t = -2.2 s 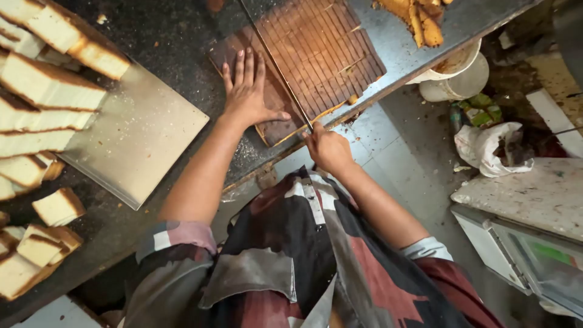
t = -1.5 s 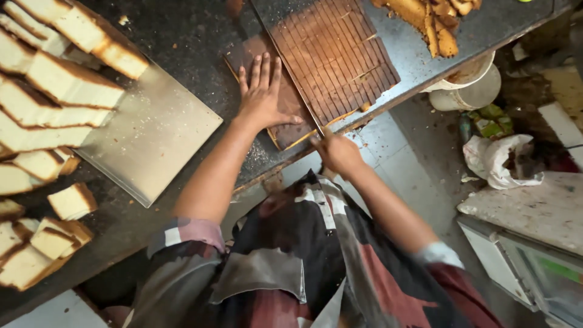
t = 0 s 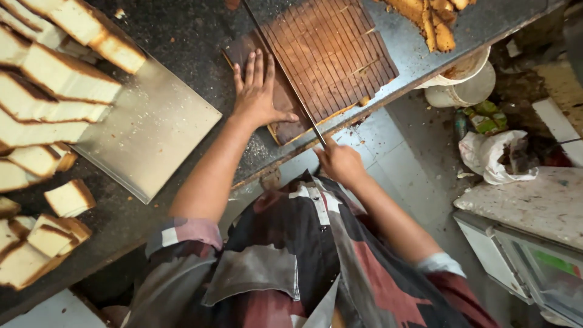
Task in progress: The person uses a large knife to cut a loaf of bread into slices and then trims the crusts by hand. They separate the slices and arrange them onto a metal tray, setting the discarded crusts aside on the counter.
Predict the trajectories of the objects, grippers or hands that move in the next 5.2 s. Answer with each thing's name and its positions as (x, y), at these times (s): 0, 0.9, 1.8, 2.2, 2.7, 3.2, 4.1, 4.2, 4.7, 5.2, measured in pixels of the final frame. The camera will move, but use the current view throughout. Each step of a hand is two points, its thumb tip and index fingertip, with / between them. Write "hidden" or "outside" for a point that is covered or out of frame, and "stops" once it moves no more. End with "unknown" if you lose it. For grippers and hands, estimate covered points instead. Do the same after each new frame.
long knife with wooden handle: (290, 84) (294, 103) (293, 96) (287, 95) (289, 87) (305, 110) (284, 87) (286, 90) (306, 72) (319, 62)
large brown-crusted bread slab: (312, 66) (312, 66) (312, 66) (312, 66) (312, 66) (312, 66) (312, 66) (312, 66) (323, 64) (327, 61)
left hand: (296, 124)/(268, 55) (296, 119)/(281, 54) (292, 125)/(264, 54) (287, 116)/(257, 50) (284, 124)/(255, 56) (294, 128)/(267, 55) (290, 130)/(264, 59) (291, 127)/(264, 56) (301, 145)/(277, 98) (303, 135)/(281, 97)
right hand: (315, 151)/(326, 147) (319, 162)/(330, 152) (318, 160)/(325, 148) (312, 155)/(324, 153) (312, 152)/(325, 152) (328, 167)/(338, 162) (309, 148)/(320, 143) (308, 143)/(318, 139) (316, 140)/(327, 140) (319, 129)/(328, 128)

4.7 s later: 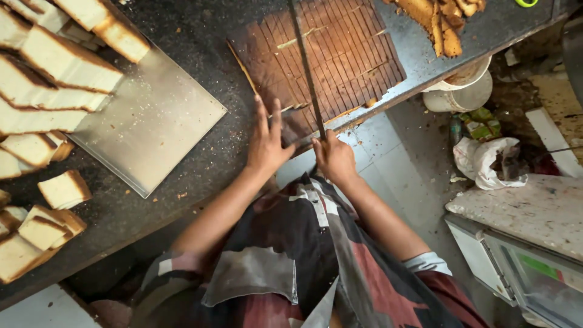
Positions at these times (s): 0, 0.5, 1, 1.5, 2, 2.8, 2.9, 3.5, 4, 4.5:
long knife with wooden handle: (307, 71) (321, 62) (334, 61) (332, 64) (323, 62) (299, 74) (298, 72) (309, 95) (305, 106) (298, 75)
large brown-crusted bread slab: (319, 64) (325, 61) (341, 54) (339, 53) (335, 59) stops
left hand: (298, 145)/(275, 96) (300, 135)/(280, 96) (276, 44)/(264, 15) (289, 96)/(275, 84) (311, 137)/(271, 80) (299, 118)/(277, 42) (299, 118)/(277, 43) (297, 117)/(278, 40) (297, 122)/(273, 48) (295, 124)/(272, 51)
right hand: (313, 140)/(325, 141) (317, 130)/(326, 130) (315, 138)/(321, 132) (315, 131)/(322, 128) (317, 135)/(327, 129) (318, 138)/(328, 143) (320, 138)/(329, 141) (328, 157)/(337, 150) (326, 166)/(332, 156) (317, 142)/(328, 144)

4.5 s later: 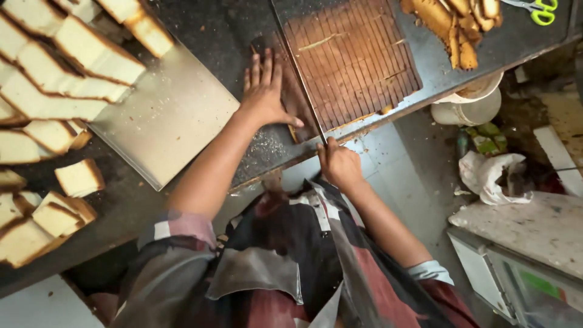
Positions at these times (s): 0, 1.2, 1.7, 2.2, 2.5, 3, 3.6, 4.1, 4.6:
long knife with wooden handle: (301, 80) (307, 122) (293, 96) (286, 85) (283, 85) (285, 90) (291, 105) (302, 128) (318, 79)
left hand: (297, 129)/(275, 56) (297, 125)/(273, 55) (296, 125)/(272, 56) (294, 126)/(264, 56) (293, 125)/(262, 57) (292, 123)/(262, 59) (295, 123)/(264, 57) (296, 128)/(268, 59) (303, 124)/(261, 69)
right hand: (318, 146)/(329, 149) (326, 178)/(331, 165) (314, 155)/(321, 153) (312, 151)/(320, 152) (312, 153)/(320, 155) (313, 157)/(321, 154) (317, 167)/(325, 160) (327, 182)/(334, 167) (343, 150)/(348, 146)

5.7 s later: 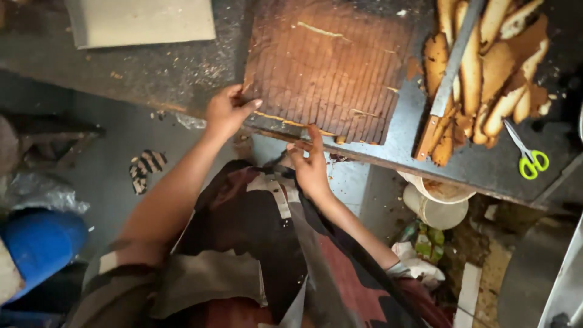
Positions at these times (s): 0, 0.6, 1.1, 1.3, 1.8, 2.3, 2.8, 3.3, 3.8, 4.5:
long row of bread slices: (290, 108) (287, 102) (283, 117) (229, 55) outside outside outside outside outside outside
left hand: (258, 103)/(246, 90) (251, 96)/(250, 86) (251, 106)/(258, 107) (204, 58)/(208, 55) (166, 4)/outside outside outside (182, 12)/outside outside (191, 2)/outside
right hand: (291, 148)/(310, 126) (296, 137)/(327, 122) (322, 147)/(322, 143) (274, 84)/(280, 77) (250, 2)/outside outside outside (231, 12)/(248, 3) outside (219, 4)/outside

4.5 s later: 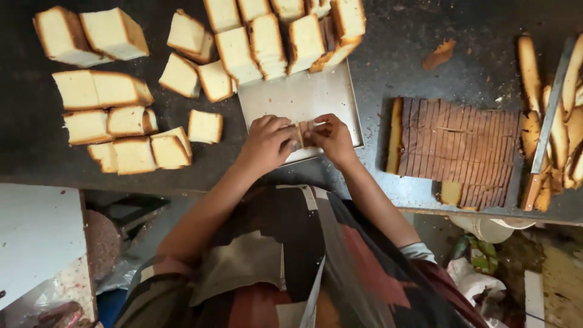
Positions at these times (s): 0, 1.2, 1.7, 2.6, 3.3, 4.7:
long row of bread slices: (290, 138) (278, 143) stops
square bread slice: (308, 134) (319, 122) (358, 39) (322, 15) (321, 38) (321, 38)
left hand: (293, 142)/(295, 132) (307, 124)/(301, 104) (293, 56)/(302, 39) (307, 64)/(309, 34) (315, 50)/(316, 36) (318, 56)/(322, 38)
right hand: (308, 133)/(313, 120) (324, 127)/(328, 103) (364, 45)/(371, 38) (322, 50)/(319, 19) (377, 25)/(380, 21) (345, 40)/(354, 26)

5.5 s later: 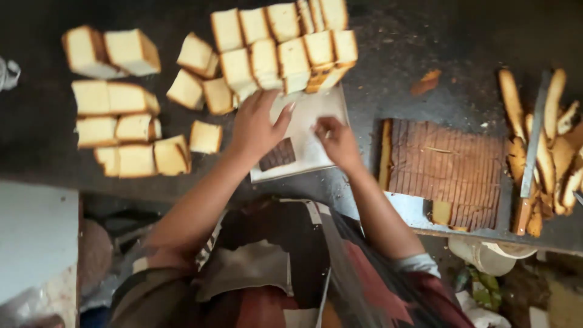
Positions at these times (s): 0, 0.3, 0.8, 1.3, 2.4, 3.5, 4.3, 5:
long row of bread slices: (277, 154) (266, 155) (262, 127) (243, 119) hidden hidden hidden hidden
short row of bread slices: (474, 218) (474, 218) (474, 218) hidden hidden hidden (419, 212) (391, 196)
left hand: (289, 110)/(277, 88) (260, 165)/(256, 157) (261, 146)/(262, 140) (267, 161)/(278, 157) (482, 243)/(482, 245) outside (412, 226)/(382, 193) (368, 202)/(354, 187)
right hand: (317, 125)/(322, 115) (280, 162)/(285, 151) (265, 130)/(283, 116) (256, 132)/(274, 116) (487, 293)/(520, 276) outside (425, 228)/(454, 199) (432, 209)/(430, 196)

